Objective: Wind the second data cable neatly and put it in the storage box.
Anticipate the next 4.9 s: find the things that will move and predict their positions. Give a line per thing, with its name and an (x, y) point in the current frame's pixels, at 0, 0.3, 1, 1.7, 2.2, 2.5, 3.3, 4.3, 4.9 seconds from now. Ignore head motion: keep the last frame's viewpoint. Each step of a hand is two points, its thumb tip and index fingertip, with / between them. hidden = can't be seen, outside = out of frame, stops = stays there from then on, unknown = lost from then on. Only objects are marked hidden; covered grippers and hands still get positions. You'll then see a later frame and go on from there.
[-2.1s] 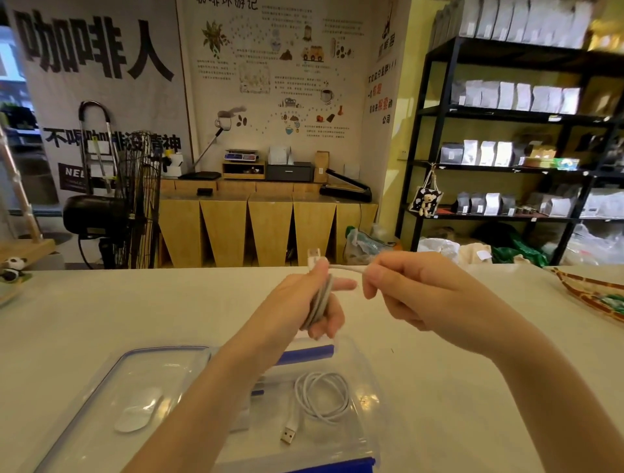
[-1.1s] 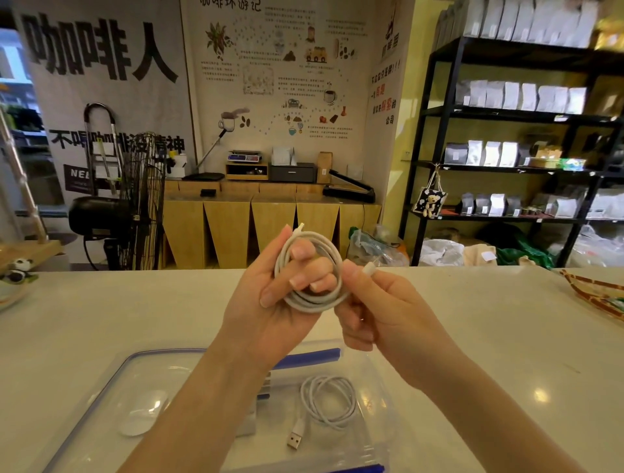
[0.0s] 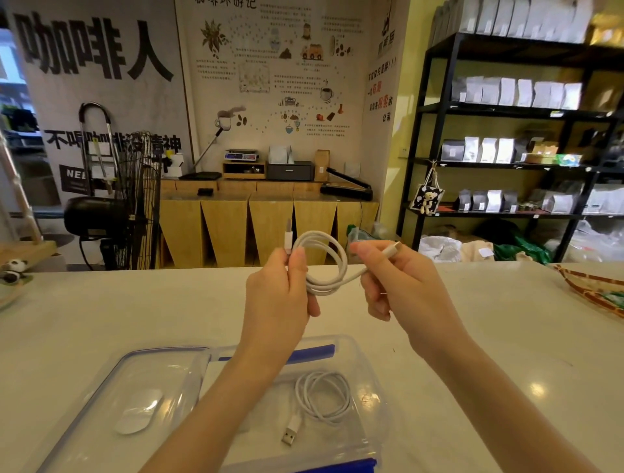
white data cable: (320, 263) (316, 264) (347, 272) (353, 273) (333, 254) (330, 270) (333, 266) (341, 264) (332, 266)
left hand: (301, 244)/(316, 265) (296, 247)/(311, 269) (342, 257)/(347, 271) (334, 252)/(350, 274) (311, 244)/(331, 266) (310, 256)/(326, 283) (311, 248)/(327, 277) (304, 249)/(319, 254) (319, 266)/(323, 268)
right hand: (358, 242)/(343, 257) (346, 252)/(322, 270) (335, 267)/(327, 253) (341, 271)/(324, 272) (396, 229)/(392, 222) (357, 255)/(344, 231) (360, 242)/(336, 256) (354, 261)/(347, 268) (344, 255)/(340, 257)

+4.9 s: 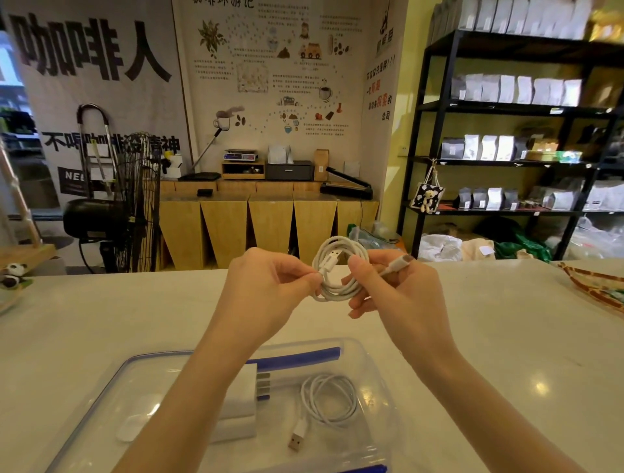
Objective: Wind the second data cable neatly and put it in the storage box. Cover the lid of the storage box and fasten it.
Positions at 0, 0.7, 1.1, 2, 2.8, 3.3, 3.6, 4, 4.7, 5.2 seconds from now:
white data cable: (339, 268) (332, 269) (335, 270) (322, 294) (275, 435) (272, 446) (268, 450) stops
clear lid with blue rim: (132, 415) (132, 415) (132, 415) (132, 415) (132, 415) (132, 415) (132, 415) (132, 415) (88, 439) (141, 332)
left hand: (324, 269)/(329, 270) (338, 254)/(306, 243) (331, 264)/(341, 240) (303, 274)/(316, 271) (253, 429)/(253, 434) (264, 432)/(257, 428) (220, 374)/(232, 369) (73, 459)/(76, 423) outside (60, 329)/(71, 288)
right hand: (350, 256)/(346, 259) (355, 259)/(336, 244) (359, 257)/(337, 259) (342, 282)/(324, 284) (274, 418)/(286, 383) (285, 389)/(285, 362) (275, 342)/(268, 347) (179, 329)/(172, 329) (192, 318)/(191, 313) (300, 233)/(273, 245)

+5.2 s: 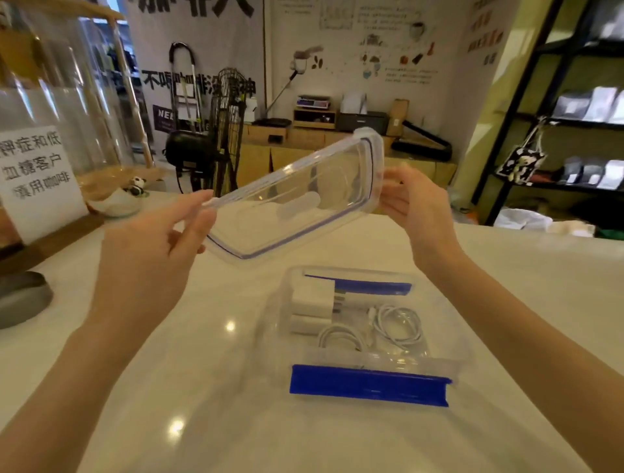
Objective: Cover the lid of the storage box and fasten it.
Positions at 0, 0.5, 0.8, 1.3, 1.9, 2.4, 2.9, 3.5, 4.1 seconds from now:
clear lid with blue rim: (295, 200) (387, 296) (373, 310) (374, 317) (375, 317) (377, 325) (378, 330) (370, 309) (370, 308)
left hand: (214, 204)/(214, 180) (328, 327)/(317, 295) (312, 344)/(301, 315) (310, 362)/(301, 327) (333, 398)/(341, 327) (344, 372)/(343, 321) (346, 356)/(344, 322) (328, 274)/(328, 275) (322, 264)/(327, 255)
right hand: (401, 161)/(373, 170) (437, 281)/(434, 264) (420, 286)/(414, 275) (424, 305)/(412, 291) (400, 401)/(398, 331) (419, 370)/(402, 327) (424, 317)/(406, 319) (401, 270)/(397, 282) (406, 264)/(399, 257)

